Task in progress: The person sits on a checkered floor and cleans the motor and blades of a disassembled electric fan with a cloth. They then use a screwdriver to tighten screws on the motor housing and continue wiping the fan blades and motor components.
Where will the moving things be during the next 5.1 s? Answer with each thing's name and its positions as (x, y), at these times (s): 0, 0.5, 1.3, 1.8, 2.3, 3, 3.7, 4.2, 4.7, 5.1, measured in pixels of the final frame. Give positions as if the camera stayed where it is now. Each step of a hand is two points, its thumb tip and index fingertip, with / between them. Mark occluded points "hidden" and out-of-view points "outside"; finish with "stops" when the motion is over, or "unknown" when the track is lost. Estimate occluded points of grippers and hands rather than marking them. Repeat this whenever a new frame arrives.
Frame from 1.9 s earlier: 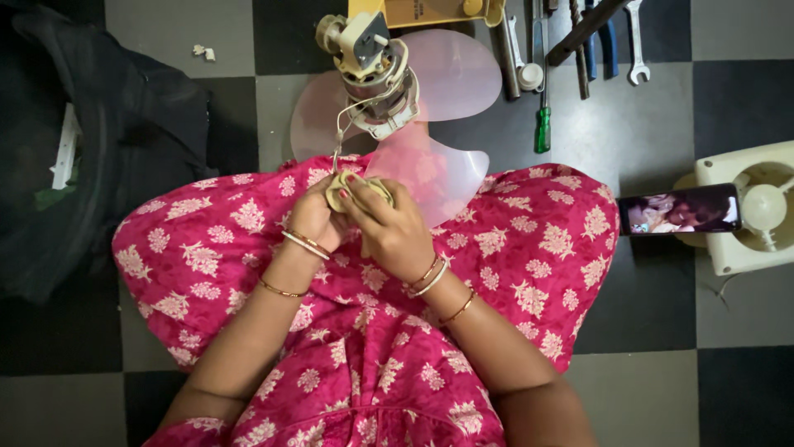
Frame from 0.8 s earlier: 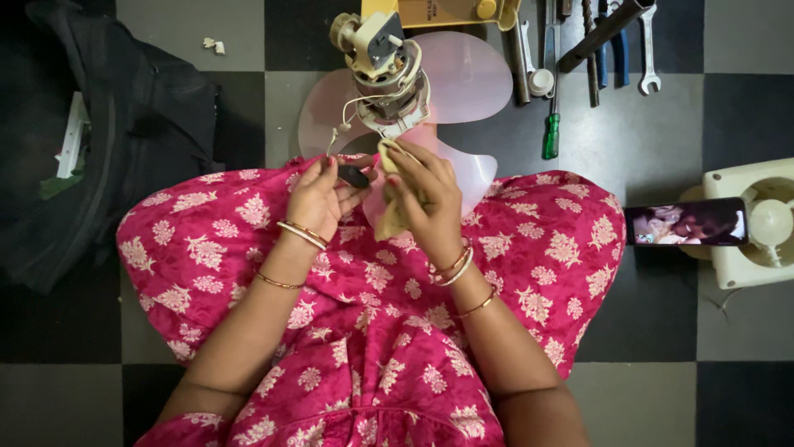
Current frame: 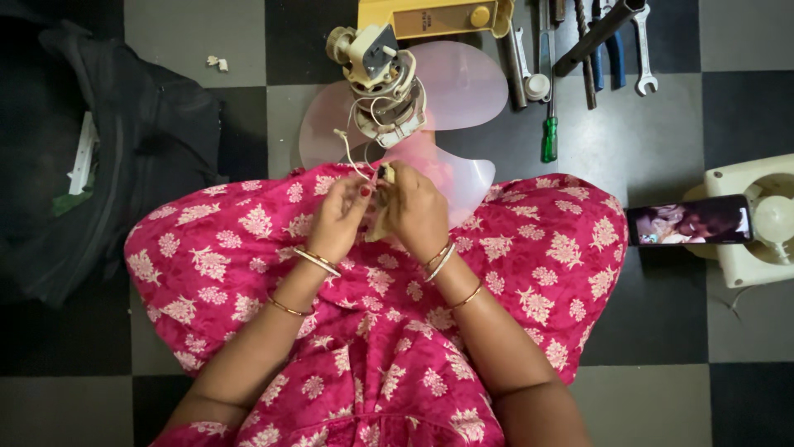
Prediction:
yellowish cleaning cloth: (382, 209) (379, 214) (370, 181) (353, 184) (376, 195) (369, 188) (379, 196) (403, 198) (365, 199) (371, 185)
small black capacitor with white wires: (382, 174) (354, 174) (356, 181) (344, 178) (359, 190) (357, 175) (353, 190) (371, 193) (352, 176) (358, 178)
left hand: (367, 192)/(368, 179) (344, 181)/(351, 164) (353, 188)/(359, 169) (350, 194)/(356, 178) (359, 206)/(371, 189) (348, 191)/(355, 168) (354, 200)/(366, 186) (358, 204)/(368, 191) (347, 192)/(362, 185) (358, 202)/(370, 180)
right hand: (387, 190)/(389, 167) (384, 200)/(381, 175) (382, 205)/(367, 170) (363, 208)/(352, 173) (371, 216)/(358, 186) (370, 206)/(359, 179) (380, 210)/(364, 177) (399, 192)/(395, 171) (367, 223)/(356, 190) (372, 208)/(369, 170)

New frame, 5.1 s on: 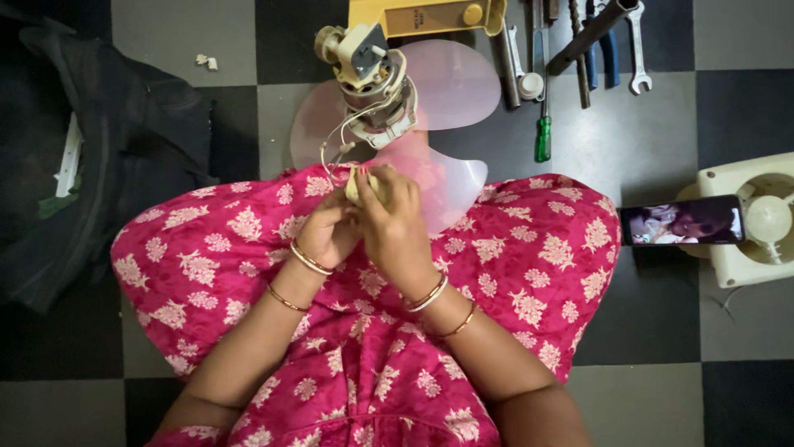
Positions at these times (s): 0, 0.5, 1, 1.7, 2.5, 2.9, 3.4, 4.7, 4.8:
yellowish cleaning cloth: (362, 187) (397, 212) (384, 233) (381, 201) (347, 196) (370, 218) (392, 219) (393, 192) (409, 184)
small black capacitor with white wires: (350, 179) (357, 183) (355, 202) hidden hidden (354, 198) (368, 198) (345, 178) (351, 184)
left hand: (351, 204)/(362, 181) (352, 198)/(356, 179) (364, 213)/(358, 165) (354, 204)/(369, 193) (331, 198)/(341, 185) (339, 197)/(347, 181) (351, 202)/(363, 183) (349, 199)/(362, 184) (347, 195)/(362, 184)
right hand: (364, 211)/(360, 172) (410, 188)/(400, 175) (376, 222)/(363, 188) (380, 232)/(372, 223) (353, 220)/(342, 196) (366, 203)/(366, 169) (386, 207)/(384, 191) (396, 215)/(388, 201) (409, 207)/(402, 196)

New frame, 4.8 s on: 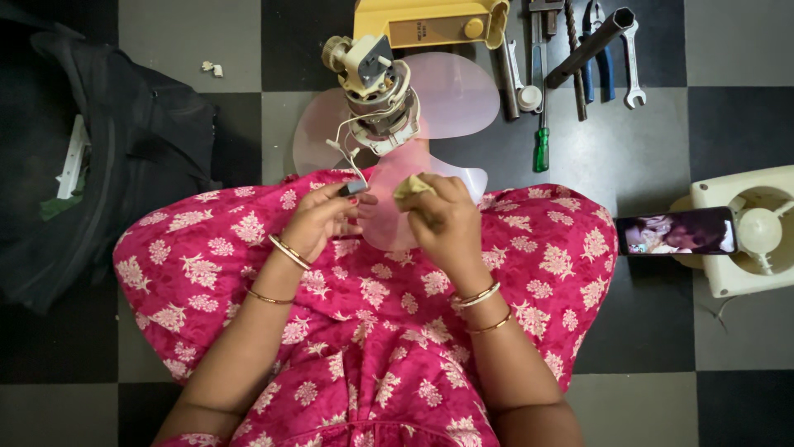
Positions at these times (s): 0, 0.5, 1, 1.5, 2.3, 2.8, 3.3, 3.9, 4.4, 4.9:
yellowish cleaning cloth: (413, 189) (403, 183) (363, 203) (397, 191) (402, 192) (402, 193) (377, 178) (381, 184) (377, 185) (402, 188)
small black capacitor with white wires: (354, 187) (358, 195) (350, 193) (345, 172) (305, 152) (360, 173) (355, 178) hidden hidden (362, 182)
left hand: (350, 198)/(364, 187) (350, 196)/(358, 178) (339, 191)/(351, 176) (333, 184)/(331, 150) (318, 162)/(292, 134) (350, 183)/(347, 157) (354, 188)/(357, 159) (360, 199)/(362, 168) (360, 206)/(335, 140) (355, 190)/(355, 159)
right hand: (412, 212)/(406, 200) (393, 204)/(403, 177) (362, 224)/(354, 201) (393, 216)/(388, 193) (399, 217)/(392, 192) (394, 194)/(405, 157) (375, 200)/(368, 174) (374, 220)/(360, 191) (374, 210)/(365, 190) (393, 189)/(398, 181)

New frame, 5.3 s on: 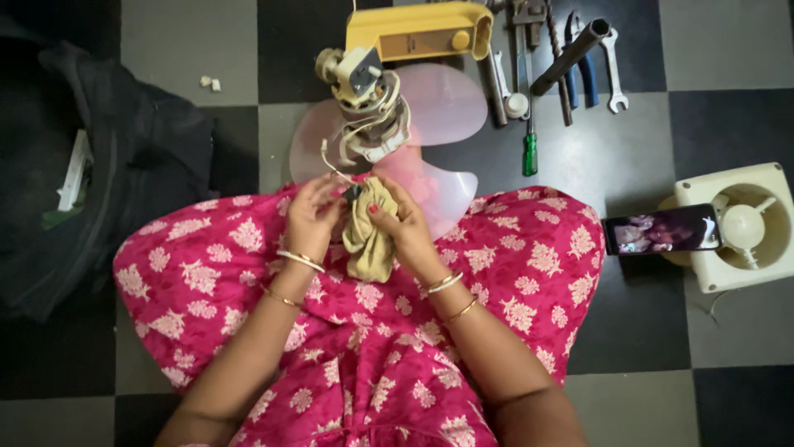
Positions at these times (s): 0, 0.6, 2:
yellowish cleaning cloth: (371, 230) (377, 214) (388, 225)
small black capacitor with white wires: (352, 194) hidden (367, 202)
left hand: (342, 202)/(339, 180) (344, 206)/(354, 199) (356, 211)/(361, 191)
right hand: (373, 212)/(375, 179) (379, 216)/(378, 196) (384, 200)/(383, 183)

